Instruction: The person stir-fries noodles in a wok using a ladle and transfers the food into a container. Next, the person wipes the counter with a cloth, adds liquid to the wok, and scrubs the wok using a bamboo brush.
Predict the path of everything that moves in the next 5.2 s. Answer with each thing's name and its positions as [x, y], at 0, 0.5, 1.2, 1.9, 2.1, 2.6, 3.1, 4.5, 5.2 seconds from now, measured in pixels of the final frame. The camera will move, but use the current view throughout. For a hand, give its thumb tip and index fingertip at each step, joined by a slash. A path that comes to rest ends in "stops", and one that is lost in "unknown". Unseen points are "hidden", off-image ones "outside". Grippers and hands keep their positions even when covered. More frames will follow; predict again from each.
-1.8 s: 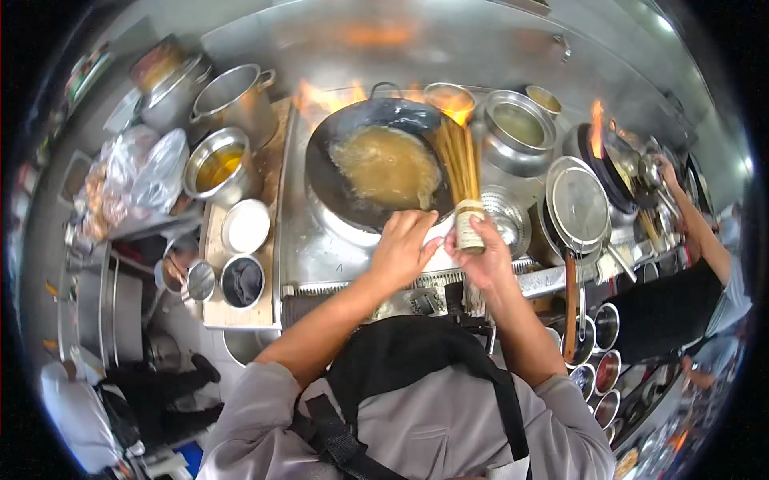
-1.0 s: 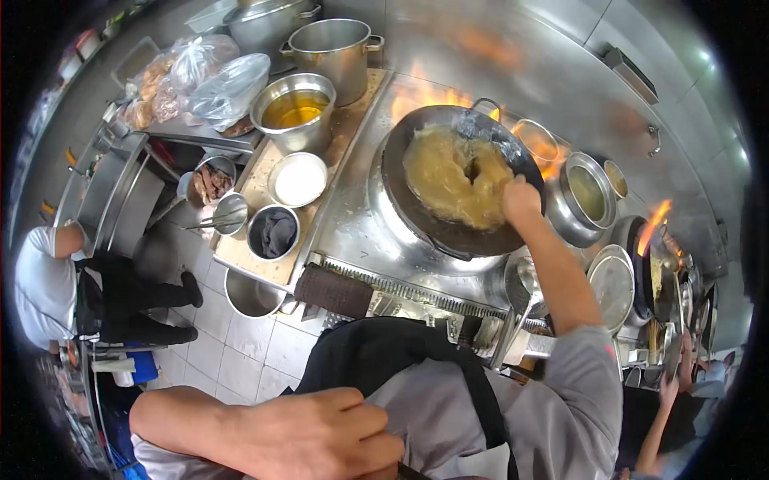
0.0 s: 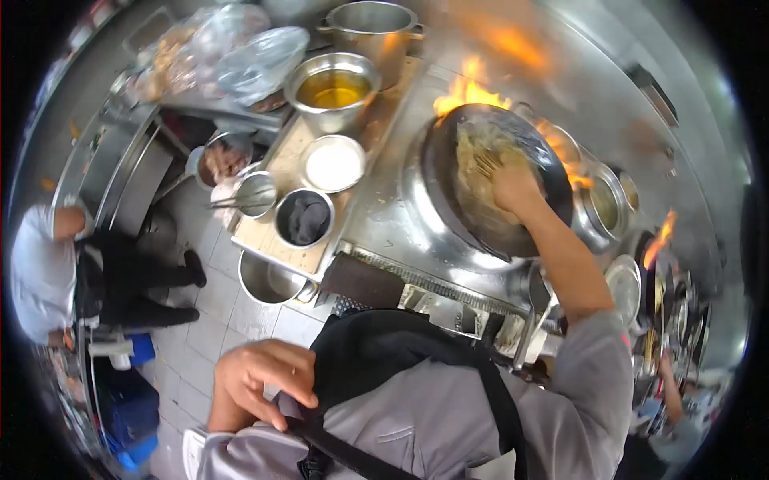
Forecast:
bamboo wok brush: [493, 166] [497, 160] [508, 146] [540, 156] [561, 178] [538, 154] [517, 169] [509, 163] [517, 190]
dark gray cloth: [305, 218] [303, 214] [295, 254] [342, 303] [342, 312] [348, 306] [323, 305] [306, 301] [344, 309]
left hand: [285, 426]/[311, 401] [309, 238]/[302, 218] [281, 245]/[312, 230] [344, 299]/[349, 284] [346, 307]/[350, 293] [351, 302]/[357, 288] [323, 300]/[329, 288] [300, 289]/[304, 275] [341, 294]/[350, 290]
right hand: [508, 172]/[510, 171] [507, 175]/[510, 175] [502, 181]/[503, 175] [558, 194]/[552, 178] [572, 201]/[567, 188] [553, 188]/[550, 176] [524, 200]/[529, 193] [513, 186]/[514, 176] [531, 208]/[531, 202]

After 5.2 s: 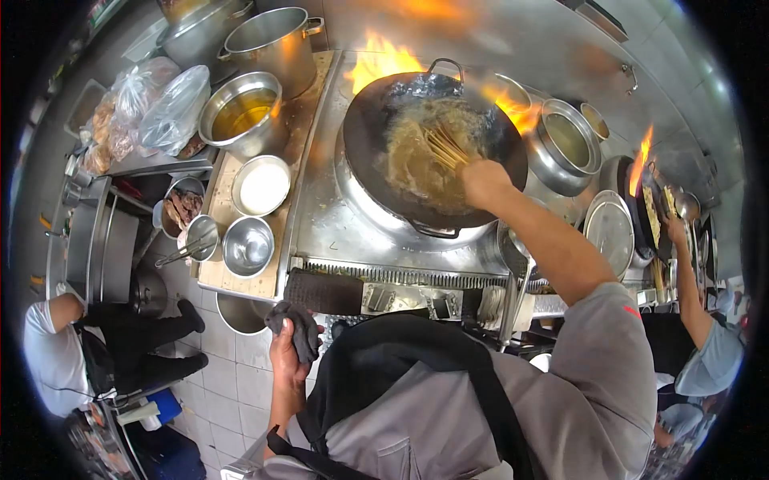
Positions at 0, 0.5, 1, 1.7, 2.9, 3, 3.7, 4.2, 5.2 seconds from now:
bamboo wok brush: [452, 154] [436, 141] [405, 142] [441, 134] [511, 162] [483, 197] [392, 148] [438, 129] [483, 121]
dark gray cloth: [296, 329] [282, 332] [263, 337] [254, 334] [280, 333] [279, 332] [279, 328] [282, 327] [285, 332]
left hand: [284, 316]/[298, 308] [269, 323]/[276, 306] [253, 328]/[258, 312] [241, 323]/[250, 308] [267, 324]/[271, 309] [267, 323]/[268, 309] [265, 315]/[280, 304] [252, 315]/[285, 306] [258, 320]/[291, 313]
right hand: [474, 169]/[473, 162] [458, 152]/[458, 144] [428, 158]/[425, 146] [452, 163]/[456, 152] [538, 197]/[529, 183] [523, 229]/[507, 209] [421, 169]/[415, 152] [458, 164]/[453, 150] [505, 150]/[502, 142]

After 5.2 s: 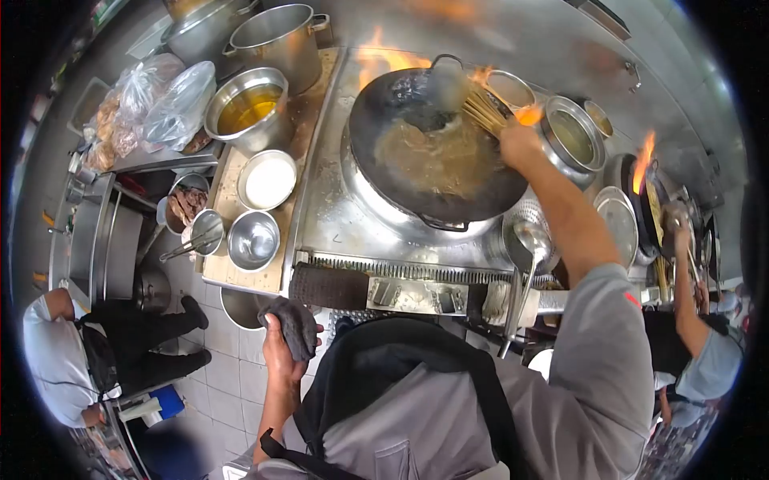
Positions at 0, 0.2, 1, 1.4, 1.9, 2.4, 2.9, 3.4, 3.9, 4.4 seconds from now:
bamboo wok brush: [488, 116] [512, 183] [442, 119] [453, 120] [429, 124] [417, 97] [427, 93] [504, 136] [439, 190] [413, 154]
dark gray cloth: [291, 325] [270, 332] [349, 288] [422, 222] [422, 224] [420, 221] [416, 221] [417, 220] [415, 221] [409, 217]
left hand: [263, 313]/[296, 307] [243, 323]/[275, 315] [323, 267]/[344, 269] [420, 202]/[418, 204] [430, 209]/[428, 202] [432, 210]/[427, 202] [425, 208]/[421, 199] [427, 207]/[422, 198] [424, 207]/[419, 202] [418, 205]/[413, 199]
right hand: [510, 145]/[507, 138] [540, 213]/[528, 192] [464, 155]/[460, 140] [476, 154]/[470, 137] [461, 161]/[455, 141] [415, 134]/[422, 112] [424, 130]/[430, 109] [526, 170]/[515, 144] [484, 218]/[468, 193] [449, 187]/[441, 177]

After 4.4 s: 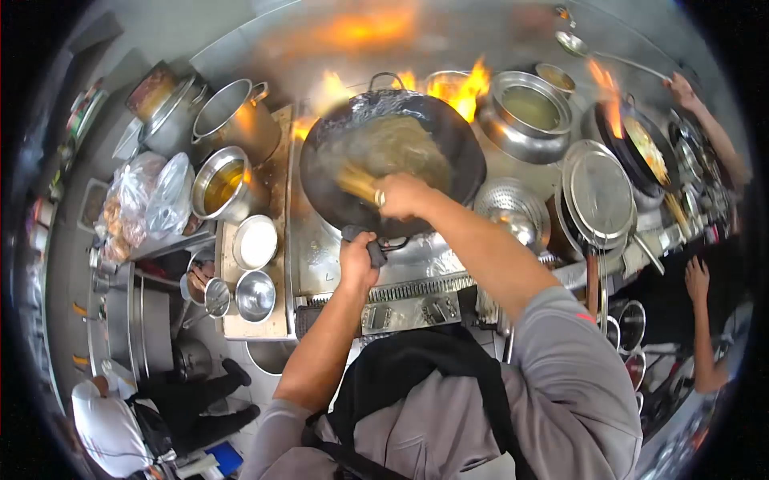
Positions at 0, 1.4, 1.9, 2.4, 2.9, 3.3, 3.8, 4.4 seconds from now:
bamboo wok brush: [362, 186] [446, 197] [499, 184] [327, 266] [314, 281] stops
large black wok: [393, 166] [445, 167] [386, 166] stops
dark gray cloth: [367, 245] [357, 278] [364, 249] [288, 308] [255, 297] stops
long steel ladle: [517, 258] [517, 258] [517, 258] [517, 258] [517, 258] [517, 296] [541, 235] [555, 133]
left hand: [371, 232]/[366, 228] [372, 290]/[350, 260] [370, 241]/[357, 232] [294, 301]/[287, 296] [293, 328]/[288, 306] [313, 442]/[350, 439] [367, 401]/[383, 381] [371, 407]/[391, 387]
right hand: [392, 207]/[386, 199] [434, 256]/[456, 223] [510, 260]/[522, 217] [329, 302]/[332, 275] [411, 372]/[411, 361] [495, 385]/[505, 377] [523, 314]/[528, 309] [566, 140]/[568, 143]

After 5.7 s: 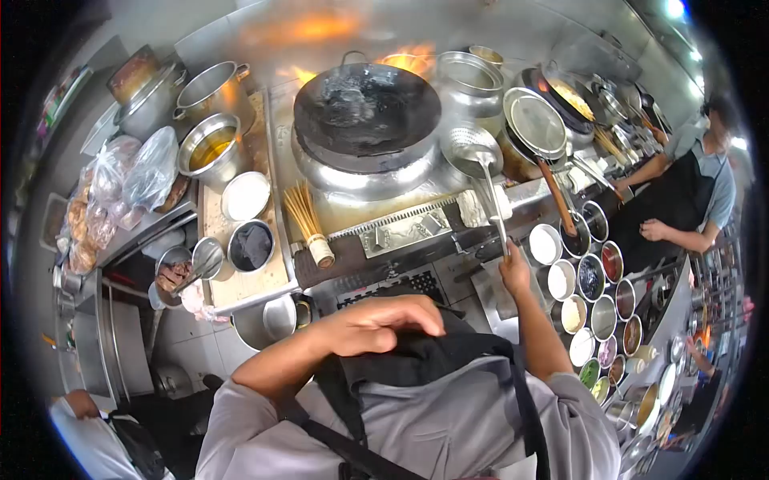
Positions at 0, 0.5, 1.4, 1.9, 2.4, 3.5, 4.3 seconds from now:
bamboo wok brush: [308, 223] [308, 223] [390, 96] [363, 92] [343, 101] [399, 105] [349, 114]
dark gray cloth: [250, 247] [250, 247] [250, 247] [250, 247] [250, 247] [267, 264] [360, 173]
left hand: [400, 355]/[432, 344] [329, 322]/[330, 309] [298, 288]/[292, 278] [344, 277]/[339, 273] [314, 280]/[309, 277] [243, 263]/[263, 238] [339, 167]/[357, 168]
right hand: [503, 263]/[511, 239] [401, 268]/[399, 250] [426, 106]/[409, 85] [378, 94]/[375, 91] [358, 100]/[357, 98] [410, 92]/[408, 91] [379, 119]/[372, 111]

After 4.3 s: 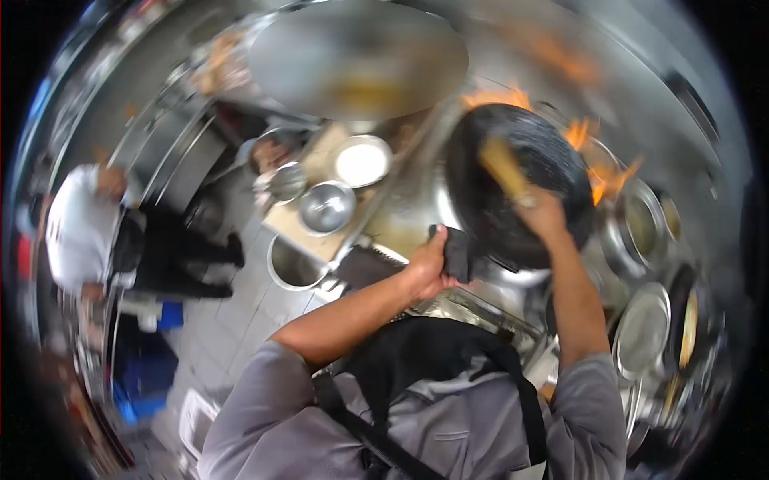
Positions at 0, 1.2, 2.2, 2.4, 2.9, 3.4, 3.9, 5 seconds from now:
bamboo wok brush: [508, 173] [511, 204] [529, 296] [522, 316] [542, 229] [562, 203] [575, 216] [377, 237]
large black wok: [519, 187] [528, 186] [548, 206] [523, 183] stops
dark gray cloth: [454, 253] [462, 231] [436, 254] [447, 247] [424, 228] [326, 207] stops
left hand: [443, 228]/[460, 242] [476, 225]/[474, 222] [446, 261]/[437, 219] [461, 247]/[460, 219] [434, 219]/[425, 206] [395, 207]/[390, 188] [507, 268]/[512, 259] [350, 291]/[356, 270]
right hand: [525, 211]/[528, 195] [523, 240]/[523, 225] [500, 309]/[516, 289] [517, 331]/[528, 312] [567, 248]/[570, 230] [569, 222]/[574, 212] [582, 232]/[587, 224] [417, 257]/[417, 253]

